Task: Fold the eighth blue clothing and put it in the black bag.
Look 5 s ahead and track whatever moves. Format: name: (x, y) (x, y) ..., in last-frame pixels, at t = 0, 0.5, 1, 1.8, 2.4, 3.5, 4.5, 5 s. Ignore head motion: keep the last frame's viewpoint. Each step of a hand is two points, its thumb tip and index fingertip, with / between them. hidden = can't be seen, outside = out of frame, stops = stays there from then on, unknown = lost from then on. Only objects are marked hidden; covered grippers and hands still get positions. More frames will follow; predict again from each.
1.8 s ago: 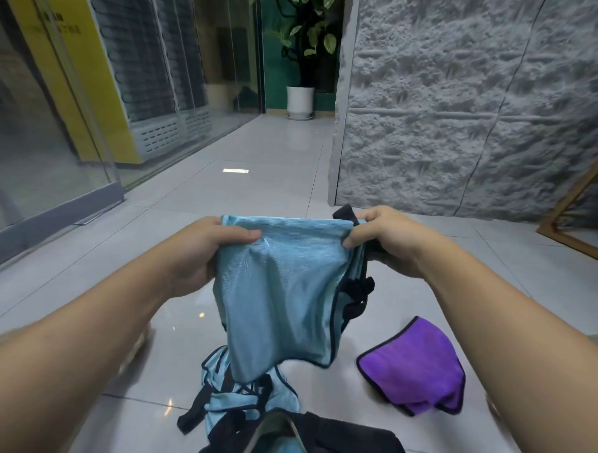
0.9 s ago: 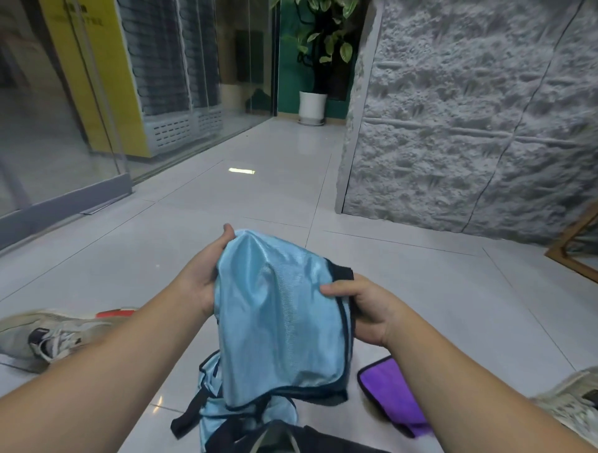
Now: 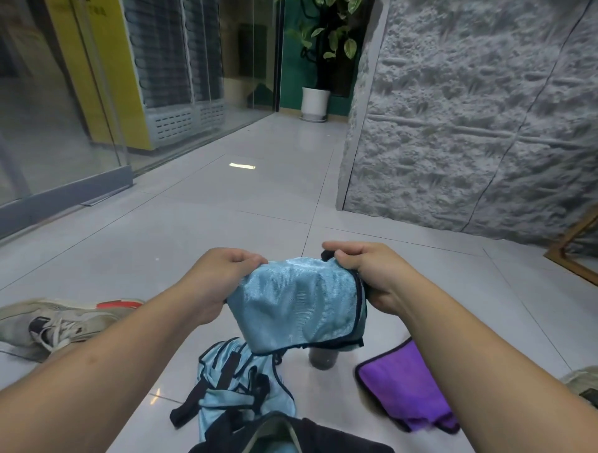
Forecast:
light blue satin garment with black trim: (299, 305) (294, 315) (291, 306) (284, 328) (284, 369) outside outside outside
left hand: (261, 259)/(268, 267) (266, 302)/(270, 270) (255, 290)/(244, 287) (251, 294)/(258, 296) (240, 386)/(250, 355) outside/(243, 447) outside/(236, 435) outside/(259, 450)
right hand: (335, 260)/(322, 250) (317, 315)/(327, 293) (336, 293)/(339, 291) (317, 313)/(309, 309) (324, 376)/(320, 363) outside outside outside/(327, 427)

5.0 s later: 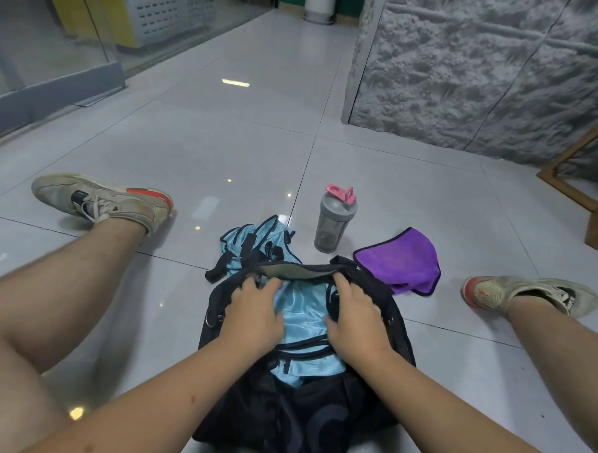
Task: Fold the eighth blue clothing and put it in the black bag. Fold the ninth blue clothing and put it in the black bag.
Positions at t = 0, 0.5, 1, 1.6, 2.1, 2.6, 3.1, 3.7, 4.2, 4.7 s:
light blue satin garment with black trim: (304, 327) (301, 324) (301, 331) (292, 309) stops
light blue satin garment with black straps: (255, 245) (255, 245) (255, 245) (255, 245) (255, 245) (265, 255) (273, 229) (273, 205) (290, 172) (316, 131)
left hand: (281, 311)/(280, 287) (303, 344)/(287, 288) (267, 365)/(280, 287) (299, 271)/(310, 263) (259, 237)/(257, 232) (269, 246)/(254, 235) (273, 212)/(274, 215) (284, 179)/(278, 164) (304, 179)/(303, 175) (335, 78)/(343, 86)
right hand: (326, 316)/(332, 274) (303, 331)/(323, 286) (327, 364)/(330, 296) (309, 282)/(294, 280) (288, 243)/(286, 235) (272, 234)/(282, 245) (277, 202)/(276, 201) (291, 174)/(289, 177) (316, 124)/(301, 109) (385, 97)/(333, 124)

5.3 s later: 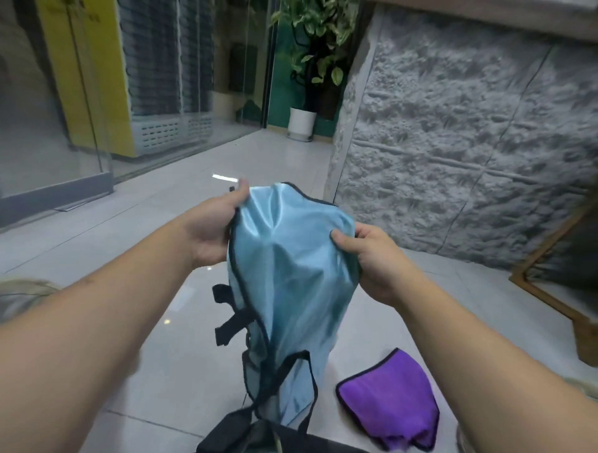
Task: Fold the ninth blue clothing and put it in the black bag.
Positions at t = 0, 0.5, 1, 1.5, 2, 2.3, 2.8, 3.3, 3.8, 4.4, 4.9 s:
light blue satin garment with black straps: (290, 280) (297, 297) (279, 296) (280, 299) (286, 324) (276, 314) (289, 307) (288, 327) (262, 321) (288, 331) (282, 321)
left hand: (246, 177)/(277, 209) (271, 266)/(284, 258) (258, 231)/(259, 240) (241, 248)/(235, 241) (264, 294)/(260, 263) (222, 252)/(235, 263) (239, 250)/(233, 256) (198, 245)/(273, 278) (247, 276)/(263, 283) (269, 310)/(266, 268) (251, 298)/(243, 293)
right hand: (332, 233)/(320, 233) (342, 219)/(325, 216) (321, 255)/(315, 250) (329, 253)/(325, 245) (325, 273)/(324, 245) (330, 277)/(330, 275) (338, 244)/(327, 248) (333, 262)/(326, 270) (312, 286)/(305, 284) (317, 297)/(316, 263) (341, 297)/(329, 298)

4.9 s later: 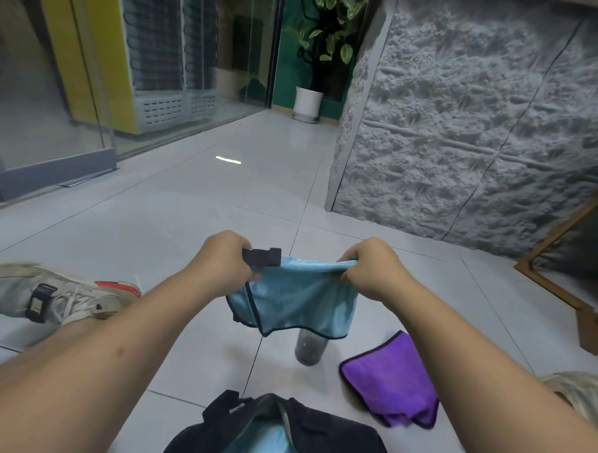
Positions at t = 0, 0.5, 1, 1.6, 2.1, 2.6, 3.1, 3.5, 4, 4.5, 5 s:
light blue satin garment with black straps: (294, 297) (304, 293) (304, 301) (296, 371) outside outside outside outside outside outside outside
left hand: (259, 275)/(251, 269) (238, 233)/(264, 260) (275, 281)/(278, 289) (255, 356)/(234, 286) outside/(258, 437) outside outside/(277, 434) outside/(246, 430) outside/(261, 436) outside/(273, 396) outside
right hand: (351, 276)/(338, 277) (344, 251)/(337, 261) (345, 264)/(338, 268) (346, 331)/(332, 323) (354, 440)/(334, 425) outside (319, 436)/(323, 448) (337, 451)/(344, 444) outside/(360, 427) outside/(287, 445) outside/(293, 441)

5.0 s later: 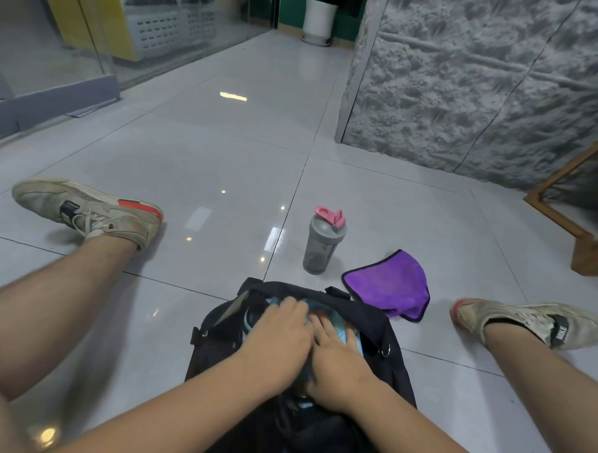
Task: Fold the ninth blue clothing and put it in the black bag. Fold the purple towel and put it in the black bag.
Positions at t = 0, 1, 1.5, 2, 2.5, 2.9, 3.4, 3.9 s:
light blue satin garment with black straps: (322, 329) (294, 295) stops
purple and gray towel: (391, 285) (391, 285) (391, 285) (386, 271) (341, 249) (323, 182) (315, 181) (307, 197)
left hand: (297, 340)/(304, 329) (292, 335)/(295, 314) (307, 301)/(310, 307) (319, 287)/(316, 298) (308, 240)/(310, 234) (308, 218)/(287, 202) (275, 140)/(280, 158) (264, 165)/(269, 159)
right hand: (298, 377)/(300, 318) (306, 323)/(330, 327) (353, 296)/(349, 300) (357, 282)/(360, 287) (356, 221)/(347, 207) (351, 148)/(355, 116) (408, 144)/(396, 151) (386, 208)/(370, 197)

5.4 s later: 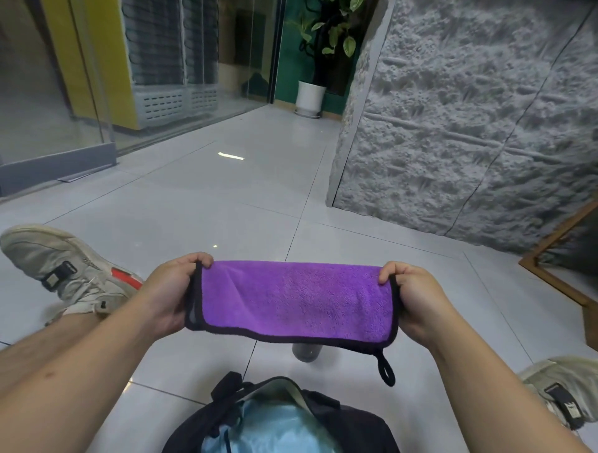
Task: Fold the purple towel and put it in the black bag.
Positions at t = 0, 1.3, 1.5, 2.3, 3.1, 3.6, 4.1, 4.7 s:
purple and gray towel: (294, 303) (299, 311) (295, 315) (284, 305) (288, 309) (294, 297) (294, 290) (293, 301)
left hand: (202, 280)/(210, 272) (284, 283)/(292, 279) (276, 278)/(285, 273) (268, 301)/(269, 263) (287, 290)/(272, 261) (272, 272)/(267, 225) (279, 286)/(286, 283) (283, 287)/(273, 256)
right hand: (395, 299)/(380, 286) (348, 256)/(358, 265) (324, 278)/(300, 300) (315, 277)/(323, 291) (312, 290)/(306, 278) (327, 268)/(311, 267) (318, 277)/(311, 264) (312, 287)/(302, 282)

